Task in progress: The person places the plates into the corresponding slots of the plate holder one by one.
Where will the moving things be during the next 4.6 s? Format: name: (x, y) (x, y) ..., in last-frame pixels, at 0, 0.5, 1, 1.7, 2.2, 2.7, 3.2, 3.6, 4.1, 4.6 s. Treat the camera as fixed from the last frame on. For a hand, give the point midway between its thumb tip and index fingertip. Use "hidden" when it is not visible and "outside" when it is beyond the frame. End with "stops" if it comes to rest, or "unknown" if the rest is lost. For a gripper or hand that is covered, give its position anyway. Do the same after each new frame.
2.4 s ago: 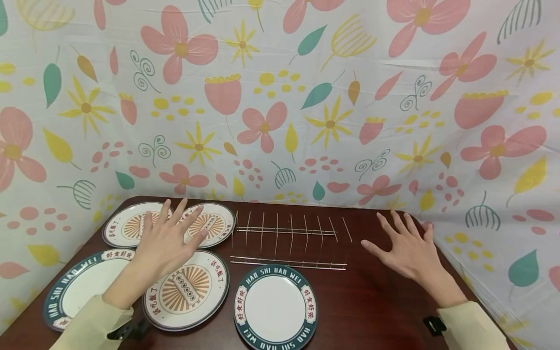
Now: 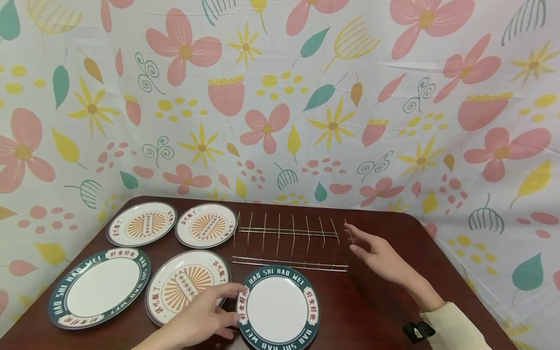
white plate with teal lettered rim: (278, 308) (283, 308) (287, 307) (287, 306) (287, 305) (278, 300) (261, 270) (244, 241) (227, 219) (218, 210)
left hand: (253, 304) (258, 303) (267, 301) (269, 288) (273, 280) (268, 277) (247, 250) (228, 226) (212, 210) (205, 202)

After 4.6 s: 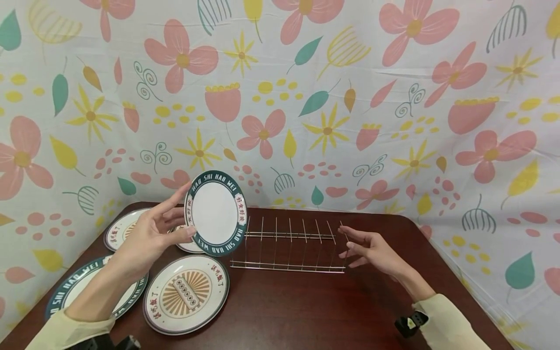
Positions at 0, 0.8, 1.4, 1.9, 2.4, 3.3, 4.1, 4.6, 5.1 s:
white plate with teal lettered rim: (216, 213) (220, 213) (229, 216) (233, 216) (239, 226) stops
left hand: (203, 206) (213, 207) (225, 210) (234, 209) (242, 216) (244, 217) (243, 218) (216, 230) (186, 262)

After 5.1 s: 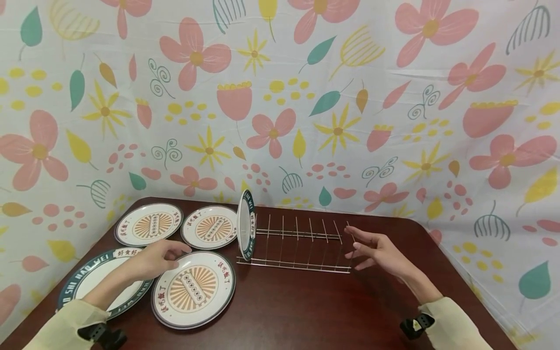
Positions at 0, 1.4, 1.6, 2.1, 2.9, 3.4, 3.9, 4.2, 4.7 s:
white plate with orange sunburst: (193, 290) (219, 306) (223, 307) (232, 309) (250, 306) (252, 284) (250, 262) (247, 245) (245, 230)
left hand: (194, 258) (203, 281) (205, 282) (217, 278) (239, 277) (239, 263) (235, 250) (233, 241) (234, 230)

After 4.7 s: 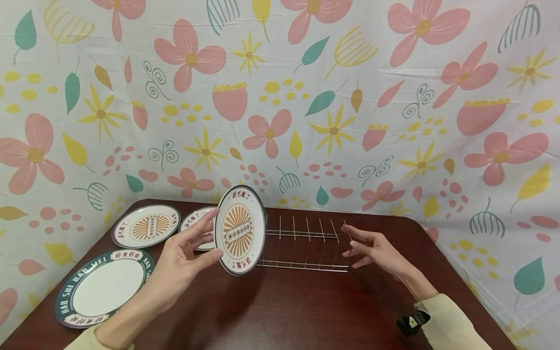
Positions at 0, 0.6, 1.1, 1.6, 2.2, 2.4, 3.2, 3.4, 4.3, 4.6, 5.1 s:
white plate with orange sunburst: (240, 230) (242, 226) (243, 224) (244, 225) (248, 226) (249, 228) (253, 236) (254, 240) (254, 233) (256, 230) (256, 229)
left hand: (230, 230) (236, 226) (237, 225) (238, 224) (247, 226) (250, 227) (257, 235) (259, 238) (259, 230) (262, 226) (263, 227)

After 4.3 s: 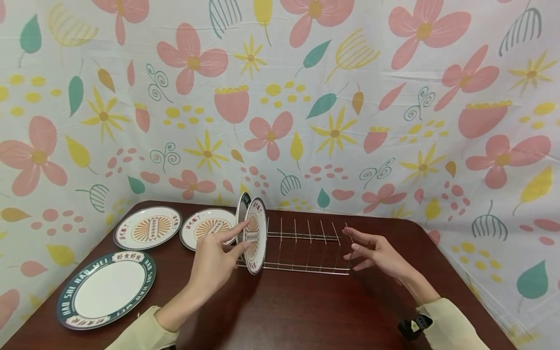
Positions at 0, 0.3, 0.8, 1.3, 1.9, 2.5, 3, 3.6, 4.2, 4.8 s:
white plate with teal lettered rim: (107, 290) (107, 290) (107, 290) (107, 290) (107, 290) (107, 290) (107, 290) (107, 290) (106, 290) (128, 295)
left hand: (261, 232) (264, 228) (264, 229) (263, 227) (257, 228) (209, 222) (189, 230) (132, 244) (118, 260) (127, 266)

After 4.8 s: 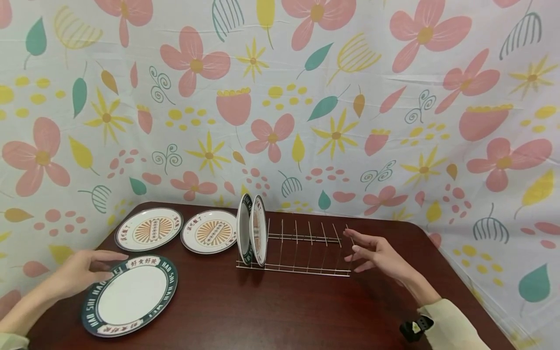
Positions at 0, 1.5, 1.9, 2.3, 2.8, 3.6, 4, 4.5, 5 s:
white plate with teal lettered rim: (130, 296) (180, 298) (185, 304) (196, 308) (205, 312) (231, 316) (247, 318) (267, 308) (269, 291)
left hand: (128, 267) (169, 275) (173, 274) (183, 277) (192, 279) (215, 285) (233, 289) (252, 284) (257, 272)

